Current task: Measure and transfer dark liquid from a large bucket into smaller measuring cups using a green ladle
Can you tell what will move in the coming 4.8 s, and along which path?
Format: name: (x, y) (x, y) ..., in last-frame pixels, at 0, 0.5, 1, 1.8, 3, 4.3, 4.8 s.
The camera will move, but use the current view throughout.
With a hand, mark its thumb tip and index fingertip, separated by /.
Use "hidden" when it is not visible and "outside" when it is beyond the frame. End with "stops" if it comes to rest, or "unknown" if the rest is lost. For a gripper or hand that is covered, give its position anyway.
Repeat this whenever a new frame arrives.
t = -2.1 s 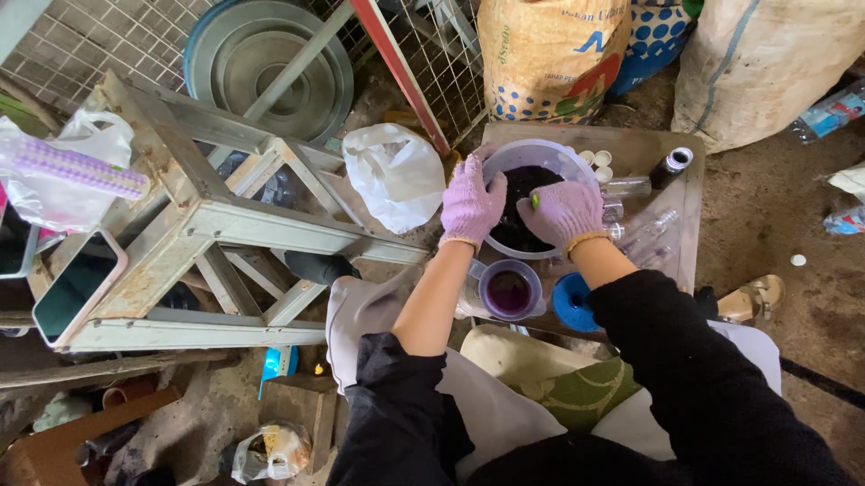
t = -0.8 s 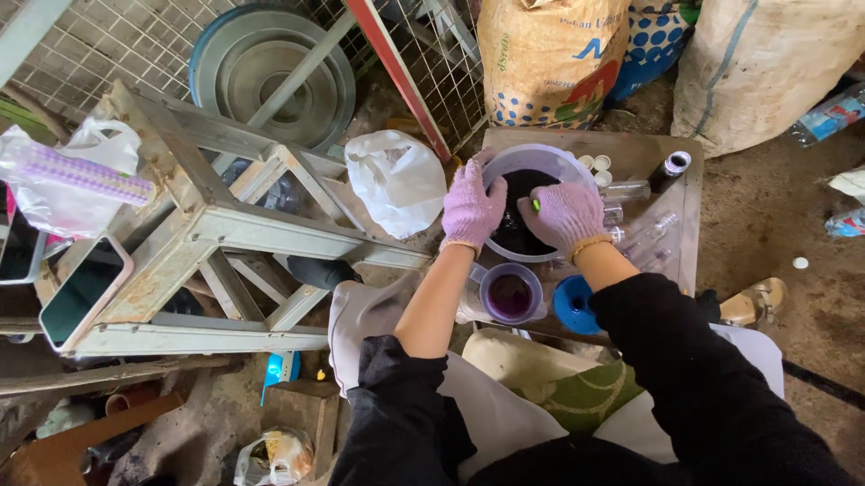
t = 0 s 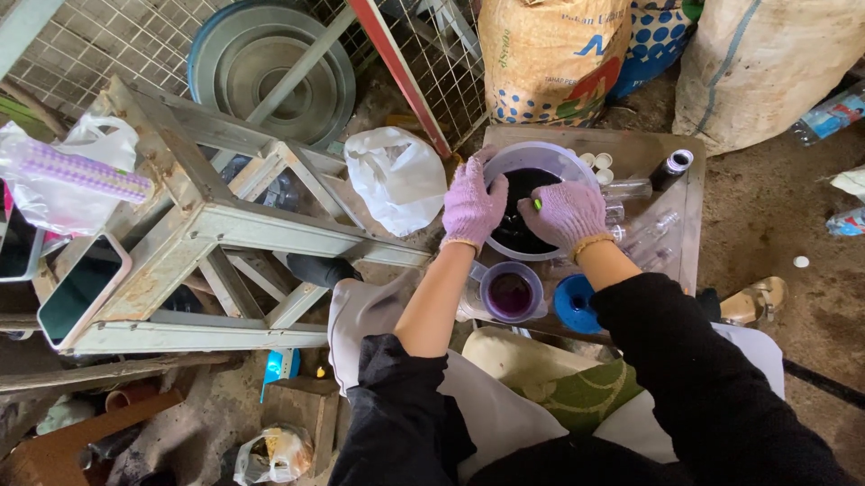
right hand: (525, 203)/(543, 212) (523, 204)/(547, 218) (522, 187)/(546, 207) (522, 182)/(546, 203) (519, 195)/(536, 201) stops

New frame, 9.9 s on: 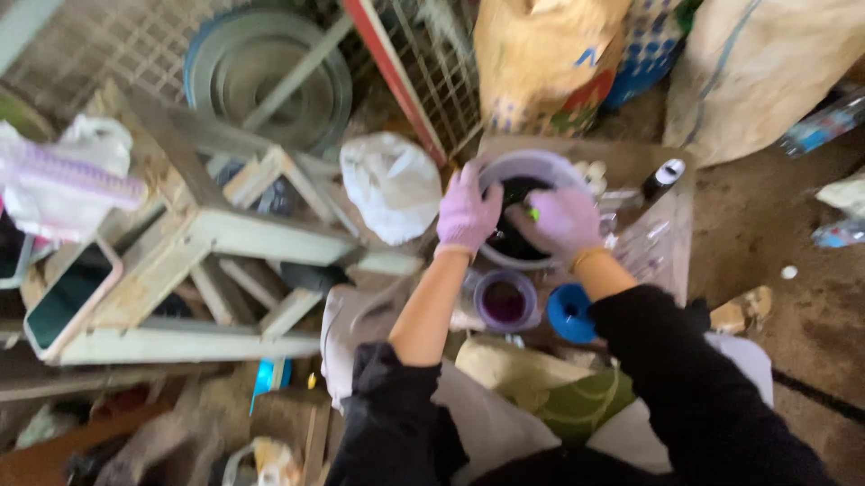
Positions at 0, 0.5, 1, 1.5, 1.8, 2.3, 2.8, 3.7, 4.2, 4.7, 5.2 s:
green plastic ladle: (531, 215) (530, 214) (525, 213) (530, 218) (530, 212) (535, 211) (530, 212) (528, 213) (530, 216) (533, 226) (538, 237)
left hand: (497, 181)/(485, 161) (497, 187)/(483, 168) (510, 195)/(514, 187) (510, 196)/(513, 190) (495, 207)/(502, 208) (499, 195)/(501, 189) (500, 192)/(497, 180) (501, 194)/(493, 183) (500, 196)/(494, 181) (505, 208)/(495, 190) (480, 278)/(458, 224)
right hand: (516, 212)/(537, 215) (516, 211)/(531, 210) (513, 213)/(523, 214) (520, 199)/(539, 215) (513, 208)/(521, 207) (512, 200)/(520, 201) (513, 210)/(522, 209) (509, 209)/(519, 209) (516, 209)/(522, 208) (514, 212)/(520, 208) (513, 240)/(520, 236)

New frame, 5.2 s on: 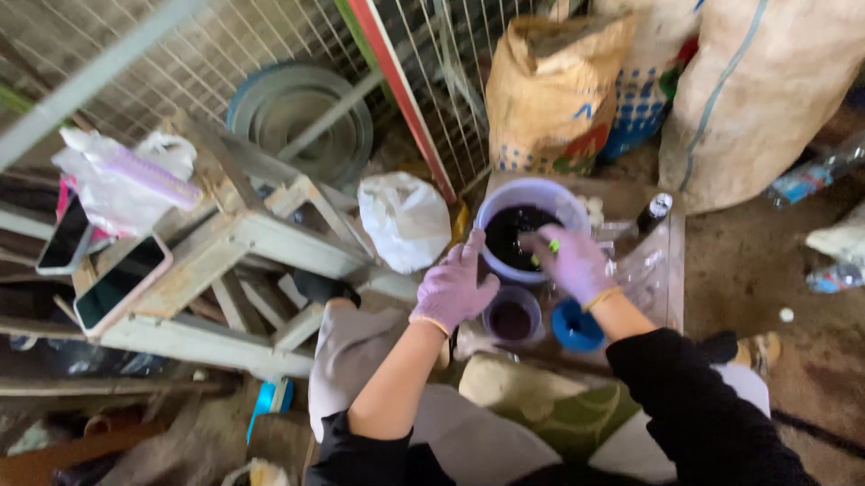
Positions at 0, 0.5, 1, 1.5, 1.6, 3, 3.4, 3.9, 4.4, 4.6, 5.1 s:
green plastic ladle: (547, 246) (575, 258) (586, 276) (564, 316) (554, 319) (507, 348) (515, 360) (565, 417) (604, 429) (640, 431) (711, 420)
small translucent purple measuring cup: (511, 315) (511, 315) (508, 321) (507, 320) (507, 320) (485, 318) (499, 314) (543, 324) (560, 303) (583, 332) (609, 327)
left hand: (495, 281)/(476, 234) (494, 339)/(477, 296) (500, 342)/(472, 304) (511, 356)/(481, 304) (512, 357)/(481, 302) (464, 326)/(456, 323) (473, 323)/(462, 309) (513, 335)/(506, 308) (519, 269)/(542, 284) (558, 289)/(583, 277) (591, 352)/(571, 266)
right hand: (526, 247)/(531, 246) (614, 230)/(623, 240) (649, 254)/(654, 251) (590, 304)/(587, 315) (576, 317)/(571, 327) (498, 362)/(502, 340) (516, 365)/(512, 353) (563, 406)/(556, 409) (580, 407)/(568, 403) (608, 413)/(596, 407) (664, 429)/(661, 389)

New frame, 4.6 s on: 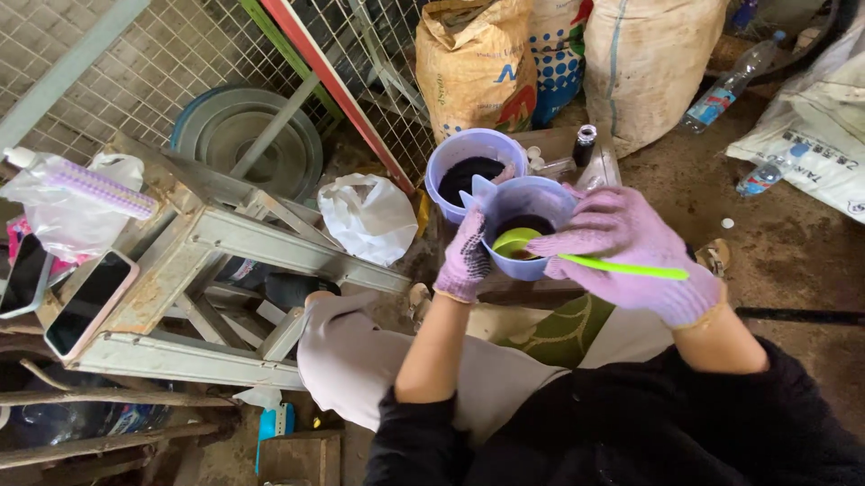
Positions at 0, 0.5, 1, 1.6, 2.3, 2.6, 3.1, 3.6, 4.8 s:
green plastic ladle: (570, 258) (619, 228) (603, 234) (609, 241) (606, 252) (601, 245) (598, 243) (598, 249) (655, 221)
small translucent purple measuring cup: (527, 227) (547, 213) (556, 245) (558, 250) (561, 257) (558, 252) (556, 253) (543, 247) (528, 238)
left hand: (489, 179)/(511, 172) (528, 224)/(499, 164) (536, 245)/(503, 184) (527, 241)/(500, 188) (525, 229)/(505, 179) (523, 229)/(506, 181) (518, 233)/(505, 185) (536, 245)/(496, 190) (497, 216)/(500, 191)
right hand: (545, 255)/(533, 250) (588, 251)/(577, 218) (608, 233)/(597, 216) (609, 234)/(601, 220) (631, 235)/(609, 223) (616, 229)/(593, 222) (615, 247)/(597, 234) (610, 214)/(603, 214) (778, 220)/(733, 216)

